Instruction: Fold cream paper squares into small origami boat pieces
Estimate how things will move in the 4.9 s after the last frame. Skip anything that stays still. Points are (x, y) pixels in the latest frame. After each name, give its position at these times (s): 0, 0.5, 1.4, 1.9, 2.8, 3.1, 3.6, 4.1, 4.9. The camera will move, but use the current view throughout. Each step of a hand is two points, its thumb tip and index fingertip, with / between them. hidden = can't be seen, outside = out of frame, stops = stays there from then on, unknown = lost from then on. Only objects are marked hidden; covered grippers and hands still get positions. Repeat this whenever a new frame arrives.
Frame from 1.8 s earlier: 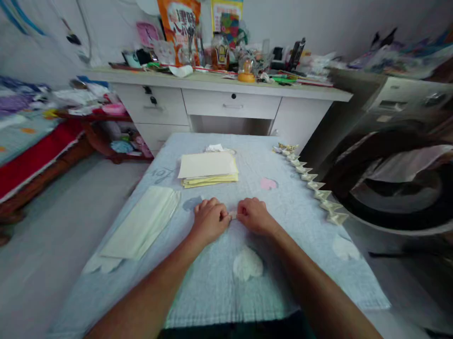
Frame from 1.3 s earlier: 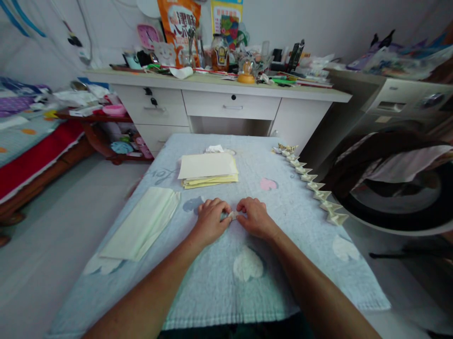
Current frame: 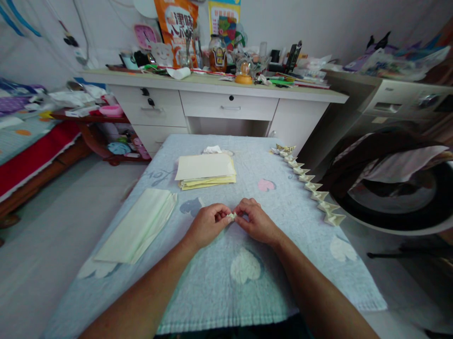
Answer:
left hand: (233, 217)/(232, 218) (232, 213)/(230, 216) (233, 216)/(230, 213) (230, 206)/(230, 218) (233, 213)/(228, 223) (231, 214)/(225, 224) (231, 212)/(229, 225) (232, 214)/(225, 225) (232, 214)/(226, 221)
right hand: (237, 219)/(234, 218) (232, 216)/(233, 221) (233, 215)/(236, 220) (236, 211)/(240, 218) (236, 211)/(240, 218) (234, 211)/(238, 219) (233, 210)/(238, 220) (232, 211)/(237, 221) (232, 214)/(234, 218)

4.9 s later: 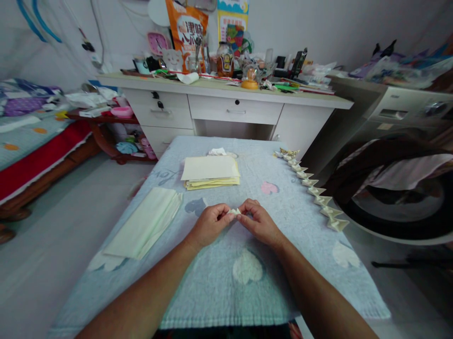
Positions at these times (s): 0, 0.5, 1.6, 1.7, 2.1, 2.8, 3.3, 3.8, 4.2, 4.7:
left hand: (235, 214)/(230, 222) (236, 216)/(234, 220) (226, 218)/(229, 219) (224, 219)/(230, 217) (223, 218)/(234, 218) (228, 218)/(230, 221) (228, 218)/(229, 221) (231, 217)/(236, 209) (234, 214)/(234, 215) (235, 215)/(235, 216)
right hand: (236, 215)/(238, 218) (237, 218)/(237, 216) (242, 216)/(240, 217) (244, 217)/(241, 217) (247, 217)/(244, 216) (248, 214)/(240, 214) (237, 221)/(234, 206) (235, 215)/(236, 216) stops

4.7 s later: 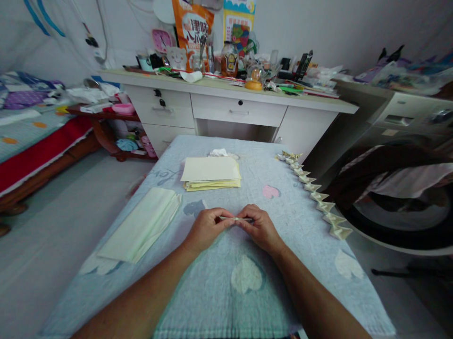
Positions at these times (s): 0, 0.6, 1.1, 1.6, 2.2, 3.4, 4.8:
left hand: (236, 220)/(236, 221) (235, 222)/(236, 220) (233, 219)/(234, 218) (231, 219)/(230, 216) (230, 216)/(230, 216) (227, 222)/(232, 226) (236, 222)/(236, 224)

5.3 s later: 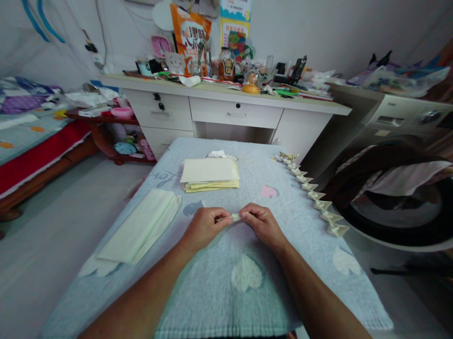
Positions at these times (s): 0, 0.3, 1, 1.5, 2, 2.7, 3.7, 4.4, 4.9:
left hand: (232, 220)/(232, 225) (229, 216)/(227, 221) (229, 220)/(233, 205) (233, 219)/(236, 209) (236, 221)/(238, 213) (235, 220)/(239, 213) (235, 221)/(241, 212) (234, 215)/(235, 214) (231, 217)/(232, 213)

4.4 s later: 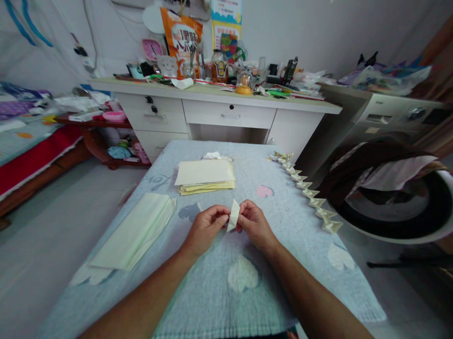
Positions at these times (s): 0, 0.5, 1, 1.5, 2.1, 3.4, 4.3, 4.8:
left hand: (229, 216)/(231, 215) (226, 218)/(227, 214) (227, 218)/(226, 215) (227, 216)/(220, 203) (227, 217)/(230, 213) (226, 217)/(228, 211) (220, 218)/(225, 219) (220, 218)/(223, 203)
right hand: (232, 215)/(240, 213) (232, 216)/(234, 217) (233, 218)/(228, 218) (232, 225)/(229, 220) (238, 221)/(232, 222) (234, 216)/(237, 212) (246, 214)/(240, 210) (247, 212)/(242, 214)

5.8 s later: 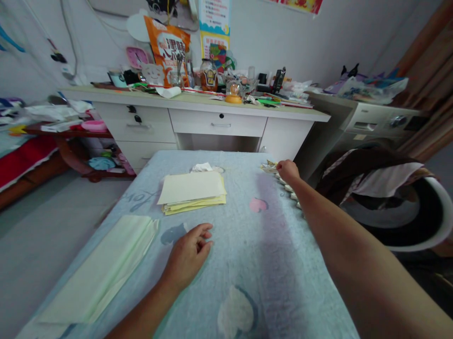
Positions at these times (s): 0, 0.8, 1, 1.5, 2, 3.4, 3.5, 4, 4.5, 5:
left hand: (210, 242)/(212, 228) (210, 243)/(214, 232) (211, 243)/(214, 233) (210, 243)/(215, 236) (201, 235)/(206, 231) stops
right hand: (280, 168)/(277, 170) (278, 169)/(274, 170) (270, 176)/(265, 177) (235, 195)/(234, 190) (223, 198)/(220, 191) (218, 188)/(217, 185) (215, 191)/(212, 184) (197, 198)/(198, 199) stops

